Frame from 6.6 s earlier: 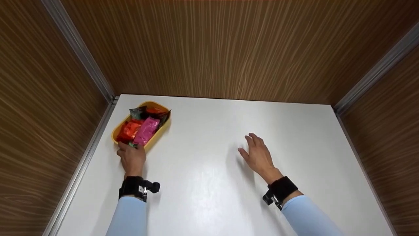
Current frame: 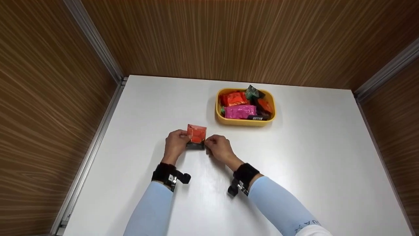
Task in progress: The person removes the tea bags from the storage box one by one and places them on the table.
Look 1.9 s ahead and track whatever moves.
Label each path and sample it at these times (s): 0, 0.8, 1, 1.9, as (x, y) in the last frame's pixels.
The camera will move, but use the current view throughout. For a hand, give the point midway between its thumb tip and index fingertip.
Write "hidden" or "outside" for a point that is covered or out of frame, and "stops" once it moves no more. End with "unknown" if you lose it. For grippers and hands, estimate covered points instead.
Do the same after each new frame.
red and black tea bag: (196, 136) (166, 131) (168, 132) (169, 128)
left hand: (194, 134) (163, 129) (164, 130) (164, 126)
right hand: (210, 141) (237, 138) (241, 138) (252, 138)

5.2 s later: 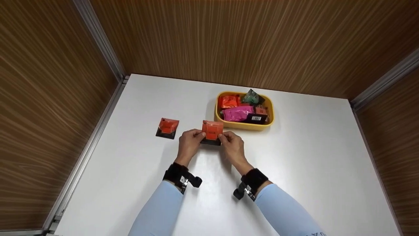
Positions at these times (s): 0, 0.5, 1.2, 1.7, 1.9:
red and black tea bag: (211, 132) (192, 132) stops
left hand: (209, 131) (188, 132) (181, 131) (197, 125) (215, 123)
right hand: (222, 134) (228, 140) (233, 143) (254, 126) (264, 115)

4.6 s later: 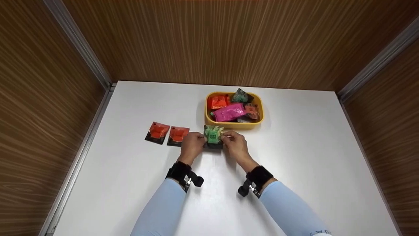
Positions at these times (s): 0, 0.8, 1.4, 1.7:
green and black tea bag: (213, 137) (199, 136) (199, 137) (204, 138)
left hand: (210, 137) (194, 134) (194, 133) (205, 125)
right hand: (226, 135) (228, 138) (232, 136) (240, 124)

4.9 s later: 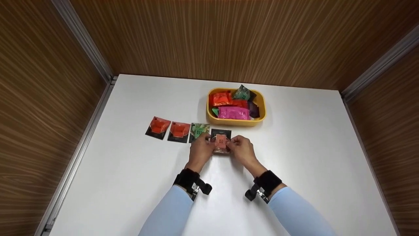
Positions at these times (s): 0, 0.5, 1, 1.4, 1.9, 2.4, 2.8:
salmon pink and black tea bag: (221, 141) (221, 151) (221, 136) stops
left hand: (218, 138) (223, 137) (213, 134) (212, 131) (215, 131) (217, 128) (225, 117)
right hand: (232, 142) (225, 138) (232, 139) (232, 142) (232, 142) (239, 134) (254, 108)

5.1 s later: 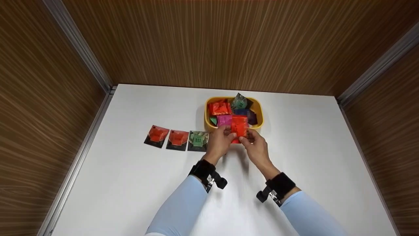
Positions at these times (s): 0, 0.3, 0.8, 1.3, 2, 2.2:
shiny red foil packet: (239, 128) (238, 145) stops
left hand: (237, 129) (236, 145) (237, 149) (235, 150) (224, 129) (220, 120)
right hand: (245, 132) (247, 150) (246, 151) (245, 149) (246, 125) (240, 119)

